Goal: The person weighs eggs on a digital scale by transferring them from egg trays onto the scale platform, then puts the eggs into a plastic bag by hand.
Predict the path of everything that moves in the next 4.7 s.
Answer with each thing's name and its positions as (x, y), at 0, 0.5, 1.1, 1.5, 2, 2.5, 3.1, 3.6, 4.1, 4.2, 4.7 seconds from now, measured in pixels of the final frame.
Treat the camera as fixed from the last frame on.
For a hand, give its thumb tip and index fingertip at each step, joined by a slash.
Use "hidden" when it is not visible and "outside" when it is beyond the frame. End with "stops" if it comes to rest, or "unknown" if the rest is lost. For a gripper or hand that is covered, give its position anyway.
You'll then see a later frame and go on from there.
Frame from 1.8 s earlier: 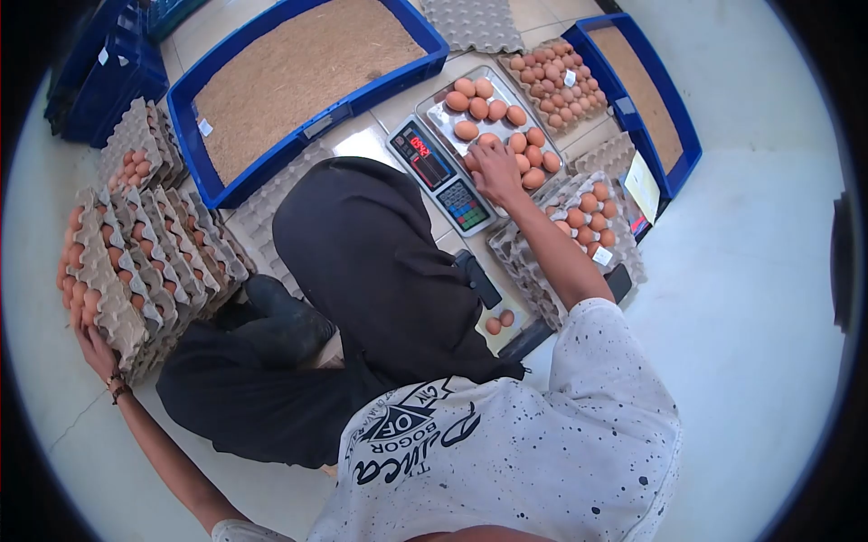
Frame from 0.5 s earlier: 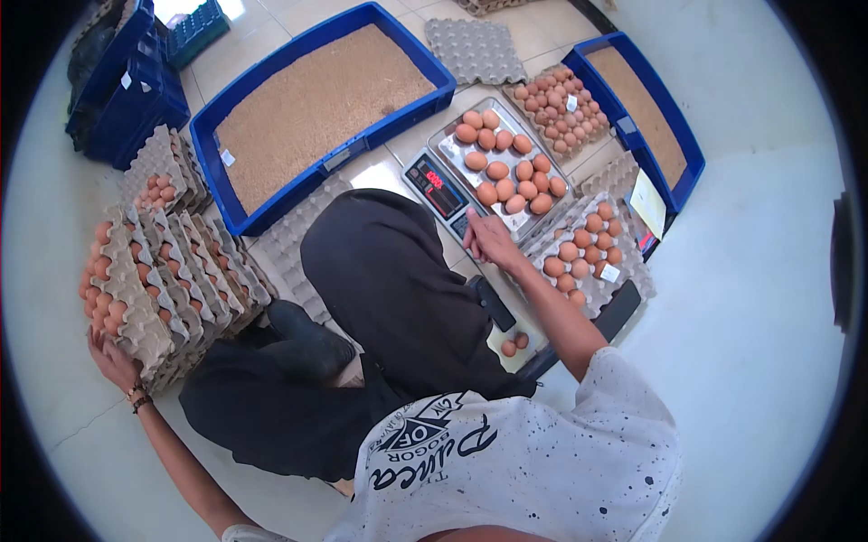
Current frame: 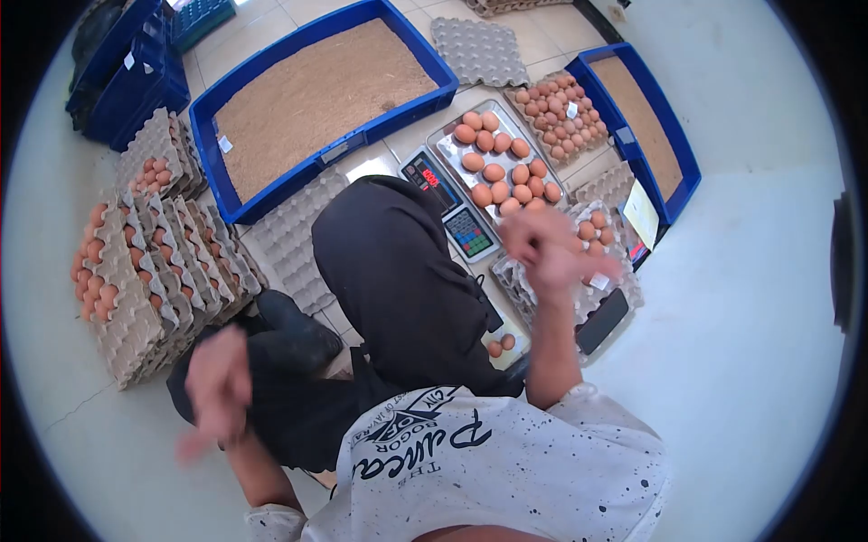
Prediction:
black plastic bag: hidden hidden hidden hidden hidden hidden hidden (183, 463) (187, 326) (245, 247) (315, 280)
bundle of black plastic bags: hidden hidden (231, 361) (231, 361) (229, 357) (214, 391) (188, 471) (182, 512) (194, 452) (214, 436) hidden
left hand: (186, 426)/(234, 378) (286, 431)/(272, 378) (234, 388)/(221, 383) (263, 365)/(255, 364) (249, 351)/(247, 350) (214, 404)/(208, 401) (179, 473)/(174, 460) (189, 478)/(187, 479) (163, 447)/(169, 446) (169, 432)/(172, 431) (162, 429)/(149, 438)
right hand: (558, 232)/(505, 251) (449, 233)/(450, 222) (385, 197)/(408, 176) (387, 192)/(410, 175) (375, 190)/(396, 168) (366, 193)/(386, 170) (189, 471)/(165, 461) (186, 466)/(184, 457) (169, 273)/(185, 279) (269, 195)/(278, 208) (329, 260)/(332, 258)

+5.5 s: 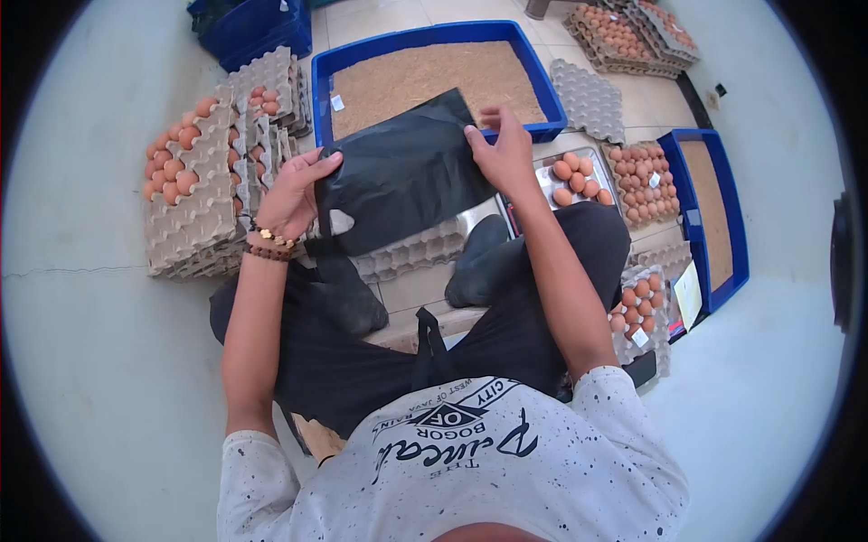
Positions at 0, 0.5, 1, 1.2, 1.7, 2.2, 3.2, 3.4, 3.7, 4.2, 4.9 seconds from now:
black plastic bag: (403, 172) (356, 201) (388, 207) (390, 203) (410, 162) (389, 194) (394, 177) (359, 163) (393, 172) (412, 227) (404, 223)
left hand: (336, 156)/(346, 153) (341, 168)/(355, 172) (378, 190)/(378, 191) (387, 188)/(383, 191) (345, 189)/(334, 183) (340, 173)/(347, 163) (339, 177)/(330, 153) (309, 166)/(303, 165) (350, 176)/(344, 179) (389, 231)/(362, 228) (371, 221)/(363, 206)
right hand: (469, 125)/(483, 121) (387, 191)/(388, 174) (384, 203)/(399, 204) (383, 208)/(402, 206) (470, 122)/(479, 134) (402, 178)/(405, 152) (458, 179)/(439, 150) (430, 188)/(436, 176) (448, 161)/(459, 158) (404, 256)/(414, 232) (400, 249)/(396, 227)

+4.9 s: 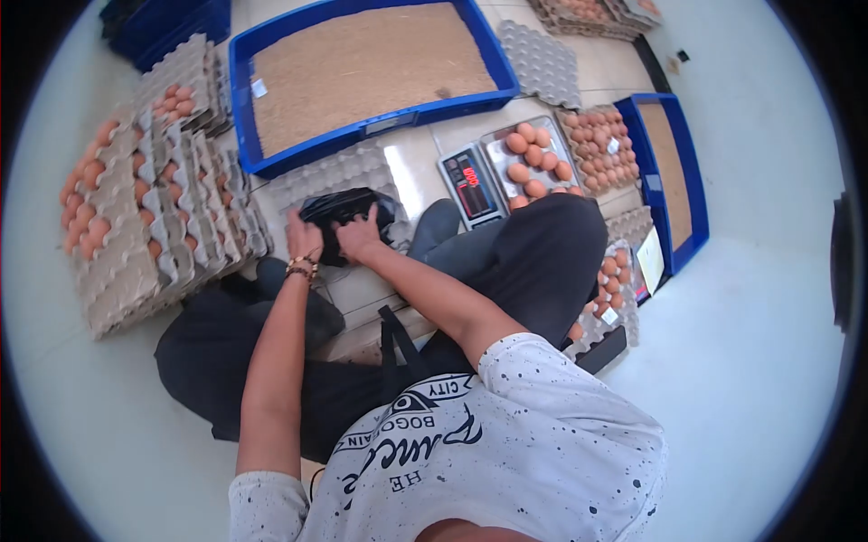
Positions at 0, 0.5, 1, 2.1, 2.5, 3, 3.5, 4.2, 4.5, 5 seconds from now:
brown egg: (515, 142) (515, 142) (507, 150) (336, 232) stops
brown egg: (526, 133) hidden hidden hidden (508, 128) (353, 222) stops
brown egg: (542, 137) (542, 137) (542, 137) (542, 137) (542, 137) (542, 137) (536, 135) (342, 210) (335, 211) (333, 213)
left hand: (308, 223)/(298, 207) (292, 224)/(281, 221) (303, 223)/(289, 221) (306, 212)/(294, 208) (306, 214)/(297, 214) (303, 213)/(293, 210) (305, 210)/(296, 206) stops
right hand: (344, 250)/(337, 224) (504, 116)/(519, 110) (503, 143)/(512, 136) (520, 126)/(525, 116) (497, 123)/(503, 115) (347, 226)/(343, 215) (525, 124)/(542, 118) (351, 214)/(335, 195) (335, 222)/(332, 211) (522, 155)/(533, 145)

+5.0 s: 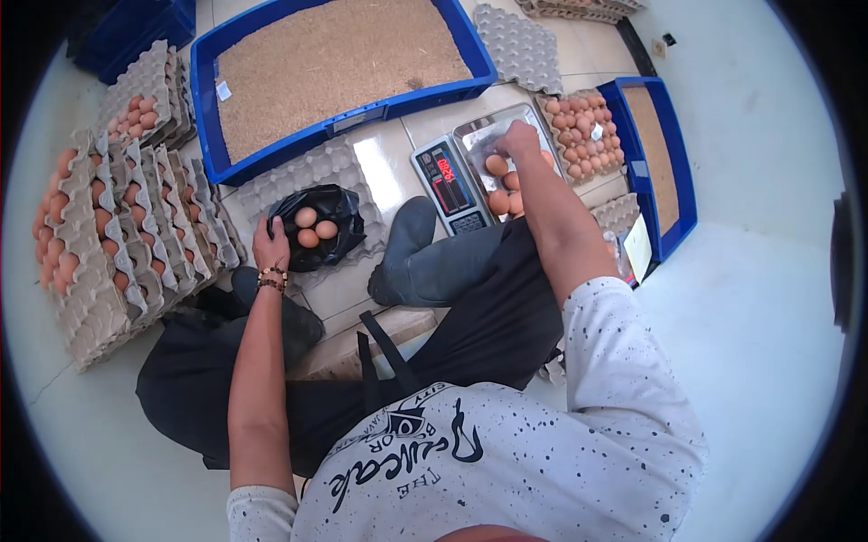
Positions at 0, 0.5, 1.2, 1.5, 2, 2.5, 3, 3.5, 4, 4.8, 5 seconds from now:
black plastic bag: (319, 226) (315, 226) (315, 227) (313, 226) (302, 229) (309, 225) (310, 225) (310, 223) (309, 223) (308, 220) (301, 225)
brown egg: (507, 146) (378, 131) (285, 235) stops
brown egg: (496, 165) (496, 165) (496, 165) (488, 164) (311, 214) (320, 209) stops
brown egg: (528, 152) (528, 152) (528, 152) (528, 152) (528, 152) (528, 152) (500, 142) (286, 218) (286, 210) stops
brown egg: (539, 161) (539, 161) (539, 161) (539, 161) (539, 161) (539, 161) (539, 161) (539, 161) (539, 161) (369, 136) (290, 207)
right hand: (500, 147)/(512, 136) (378, 140)/(382, 132) (435, 138)/(440, 127) (482, 160)/(495, 152) (316, 224)/(306, 198) (462, 123)/(468, 113) (487, 137)/(498, 126) (279, 227)/(283, 212) (450, 120)/(452, 114) (368, 140)/(370, 126) (293, 212)/(287, 195)

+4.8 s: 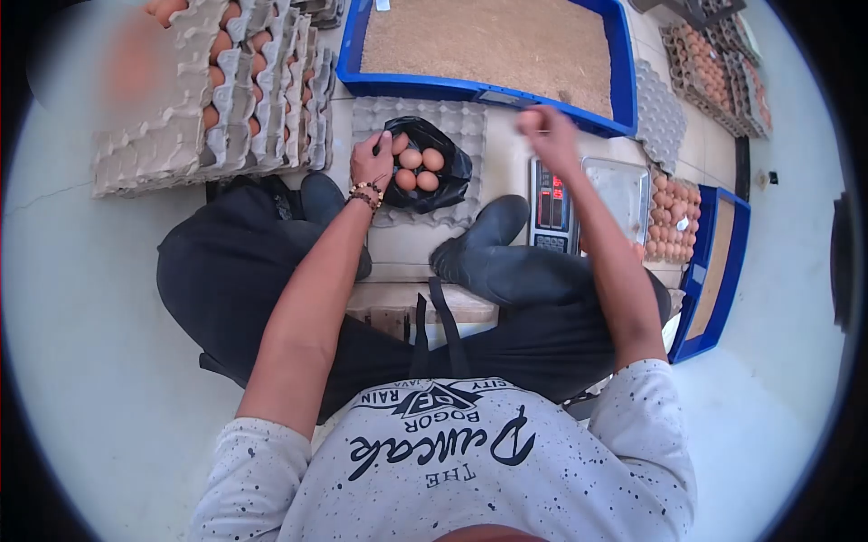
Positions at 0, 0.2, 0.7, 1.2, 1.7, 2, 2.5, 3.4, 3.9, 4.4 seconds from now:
brown egg: (529, 123) (417, 143) (426, 140) (426, 140) hidden hidden hidden hidden hidden hidden
brown egg: (610, 232) (610, 232) (607, 223) (603, 216) (399, 169) (412, 163) (406, 179) stops
brown egg: (590, 240) (590, 240) (590, 240) (590, 240) (590, 240) (590, 240) (590, 236) (400, 165) stops
right hand: (525, 126)/(532, 114) (420, 150)/(421, 131) (577, 164)/(585, 156) (602, 204)/(613, 206) (396, 178)/(393, 161) (426, 173)/(426, 161) (587, 234)/(592, 227) (383, 167)/(400, 153) (628, 187)/(628, 182) (619, 245)/(640, 240)

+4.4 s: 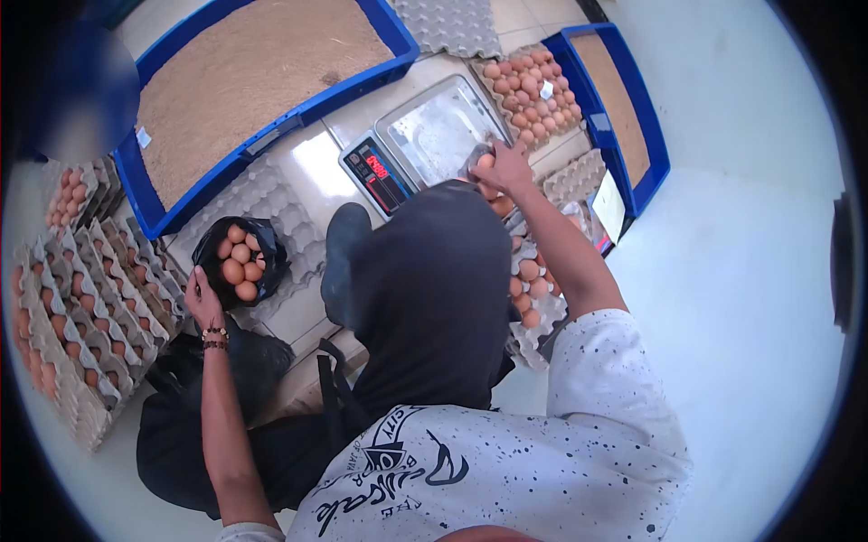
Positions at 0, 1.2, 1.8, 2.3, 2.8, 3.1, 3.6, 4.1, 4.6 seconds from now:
black plastic bag: (241, 262) (240, 260) (234, 266) (229, 265) (229, 266) (229, 265) (227, 271) (224, 266) (234, 259)
handful of brown eggs: (488, 163) (490, 149) (221, 255) (254, 273) (255, 263) (245, 264) (226, 259) (214, 264) (234, 260)
left hand: (198, 267)/(197, 264) (198, 265)/(200, 263) (193, 267)/(196, 263) (190, 268)/(196, 262) (187, 268)/(194, 262) (187, 269)/(192, 264) (184, 273)/(181, 267) (182, 270)/(177, 262) (184, 259)/(182, 255)
right hand: (475, 172)/(498, 147) (479, 147)/(493, 134) (229, 277)/(217, 250) (254, 287)/(258, 270) (252, 279)/(250, 258) (246, 279)/(233, 254) (209, 245)/(206, 252) (210, 274)/(207, 262) (357, 73)/(355, 77)

